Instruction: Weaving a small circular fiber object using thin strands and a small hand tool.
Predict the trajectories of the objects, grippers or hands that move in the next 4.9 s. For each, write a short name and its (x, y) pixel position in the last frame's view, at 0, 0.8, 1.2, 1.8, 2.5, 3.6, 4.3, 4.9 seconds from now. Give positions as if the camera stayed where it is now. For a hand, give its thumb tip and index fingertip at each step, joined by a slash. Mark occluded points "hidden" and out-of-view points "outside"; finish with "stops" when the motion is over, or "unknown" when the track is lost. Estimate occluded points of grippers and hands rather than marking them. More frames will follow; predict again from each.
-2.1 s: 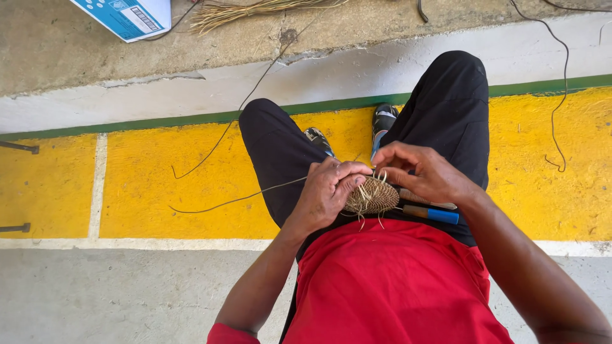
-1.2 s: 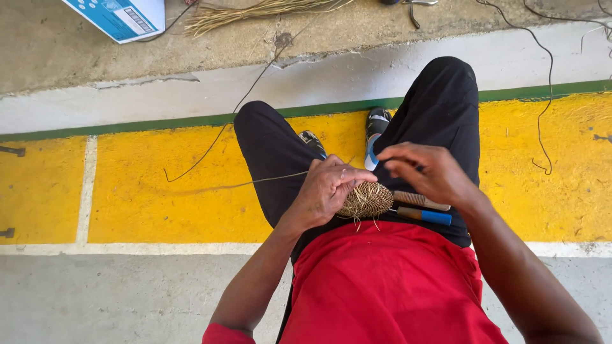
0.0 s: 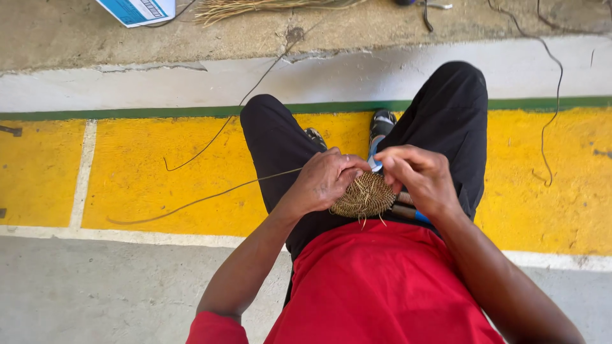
left hand: (361, 173)/(368, 169) (362, 167)/(368, 164) (363, 170)/(371, 165) (362, 175)/(371, 169) (360, 173)/(368, 168) (371, 178)/(378, 171) (373, 175)/(383, 172) (370, 184)/(381, 178)
right hand: (391, 161)/(383, 164) (375, 181)/(378, 172) (370, 178)/(375, 170) (373, 164)/(365, 158) (377, 148)/(373, 144) (393, 175)/(385, 176) (388, 188)/(393, 181) (379, 182)/(373, 173)

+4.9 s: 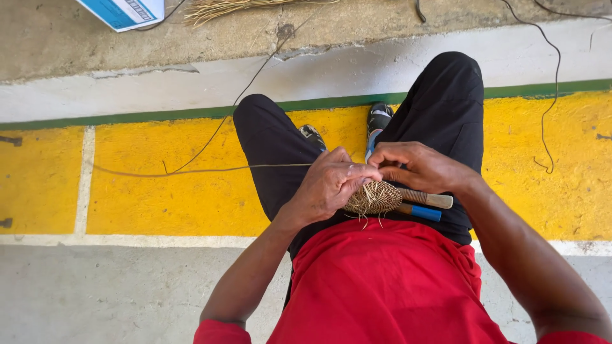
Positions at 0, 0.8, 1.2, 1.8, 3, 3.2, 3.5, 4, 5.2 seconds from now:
small round woven fiber disc: (372, 197) (358, 212) (363, 212) (374, 192) (370, 196) (368, 196) (368, 196) (376, 196) (367, 190)
left hand: (368, 182)/(379, 175) (364, 226)/(339, 216) (363, 222)/(359, 212) (372, 181)/(374, 176) (368, 180)/(382, 170) (365, 179)/(379, 170) (361, 178)/(377, 168) (370, 185)/(364, 177) (361, 168)/(358, 166)
right hand: (377, 179)/(371, 170) (384, 236)/(384, 220) (381, 231)/(380, 216) (385, 164)/(387, 179) (385, 185)/(393, 181) (377, 181)/(389, 181) (376, 182)/(383, 176) (379, 181)/(368, 175) (373, 160)/(379, 163)

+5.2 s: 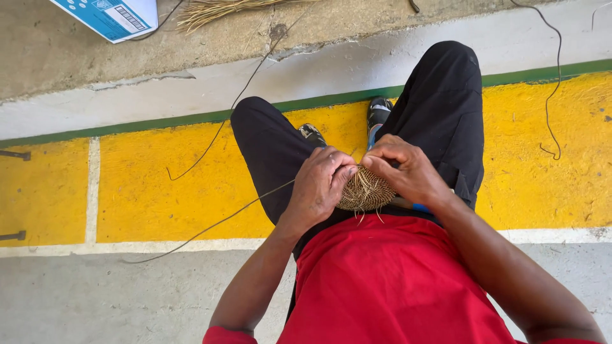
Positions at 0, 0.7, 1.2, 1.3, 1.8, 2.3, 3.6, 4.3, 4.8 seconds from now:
blue-handled awl: (416, 205) hidden hidden hidden (403, 200) (423, 203) (389, 200) (394, 208) (388, 194)
small knife with wrapped wooden handle: (445, 194) (445, 194) (445, 194) (445, 194) (445, 194) (445, 194) (445, 194) (445, 194) (436, 123)
left hand: (356, 167)/(352, 166) (360, 185)/(348, 165) (354, 170)/(362, 161) (361, 172)/(370, 164) (350, 170)/(342, 166) (358, 175)/(351, 167) (366, 189)/(361, 184) (354, 180)/(351, 176) (351, 171)/(348, 171)
right hand: (368, 158)/(375, 161) (370, 176)/(364, 166) (371, 175)/(368, 167) (368, 177)/(366, 168) (406, 190)/(403, 181) (408, 213)/(421, 199) (391, 205)/(376, 185) (401, 198)/(389, 171) (397, 216)/(388, 195)

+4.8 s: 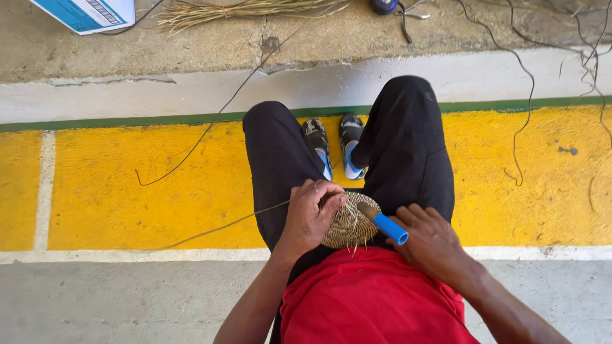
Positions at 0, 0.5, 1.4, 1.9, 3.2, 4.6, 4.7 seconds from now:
small round woven fiber disc: (348, 220) (342, 213) (340, 215) (344, 213) (354, 235) stops
blue-handled awl: (383, 223) (374, 204) (369, 201) (374, 191) (382, 200) stops
small knife with wrapped wooden handle: (418, 133) (419, 74) (436, 102) (448, 121) (488, 282) (421, 219) (466, 204)
long pale fiber strand: hidden hidden hidden (462, 168) (393, 243) (404, 327) (404, 325)
left hand: (347, 197)/(343, 194) (340, 188)/(338, 190) (335, 191)/(336, 193) (335, 184)/(338, 180) (290, 167)/(297, 167) (368, 225)/(371, 235) (361, 223)/(366, 237)
right hand: (388, 239)/(379, 217) (402, 87)/(417, 89) outside (429, 118)/(428, 121) (466, 286)/(470, 286) (411, 199)/(399, 194) (434, 182)/(425, 167)

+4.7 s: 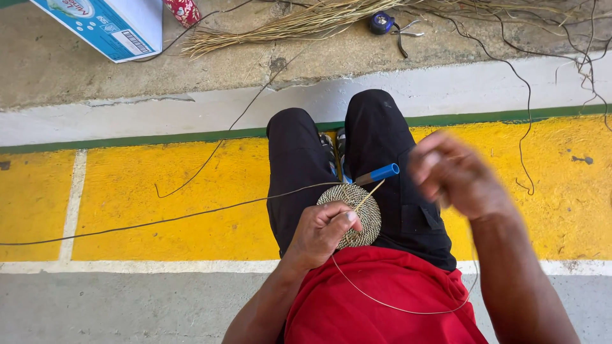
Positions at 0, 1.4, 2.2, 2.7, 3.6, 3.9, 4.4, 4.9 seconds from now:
small round woven fiber disc: (350, 215) (350, 215) (331, 223) (337, 234) (341, 217) (350, 222) stops
blue-handled awl: (376, 175) (376, 175) (376, 175) (376, 175) (376, 249) (370, 247) (391, 244) (391, 244)
small knife with wrapped wooden handle: (440, 191) (394, 121) (359, 69) stops
long pale fiber strand: (392, 307) (387, 282) (385, 278) (383, 228) (380, 146) (387, 138) (465, 211) (451, 206)
left hand: (351, 214)/(356, 229) (321, 191)/(322, 192) (336, 193)/(334, 187) (328, 202)/(328, 202) (337, 199)/(334, 197) (351, 202)/(348, 200) (347, 209)/(345, 206) (343, 210)/(341, 207)
right hand: (415, 178)/(408, 166) (398, 124)/(396, 121) (354, 177)/(349, 180) unknown

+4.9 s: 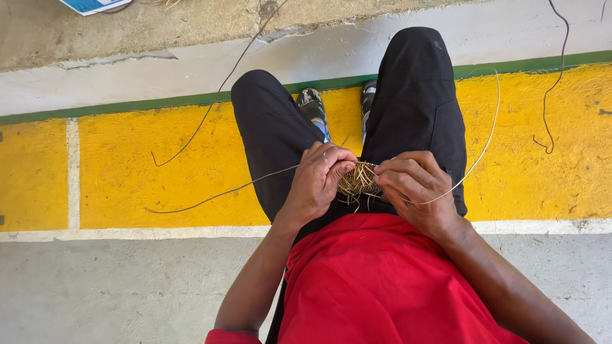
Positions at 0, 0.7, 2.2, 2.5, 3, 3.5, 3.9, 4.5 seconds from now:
small round woven fiber disc: (359, 180) (362, 193) (388, 190) (387, 188) (385, 187) (385, 185) stops
long pale fiber strand: (481, 156) (435, 172) hidden hidden (470, 86) (451, 117) (432, 150) (568, 136)
left hand: (355, 164)/(353, 160) (367, 190)/(363, 183) (384, 180)/(387, 178) (385, 180)/(386, 178) (383, 180)/(387, 176) (384, 174)/(386, 170) (391, 179)/(388, 166) (390, 180)/(387, 165)

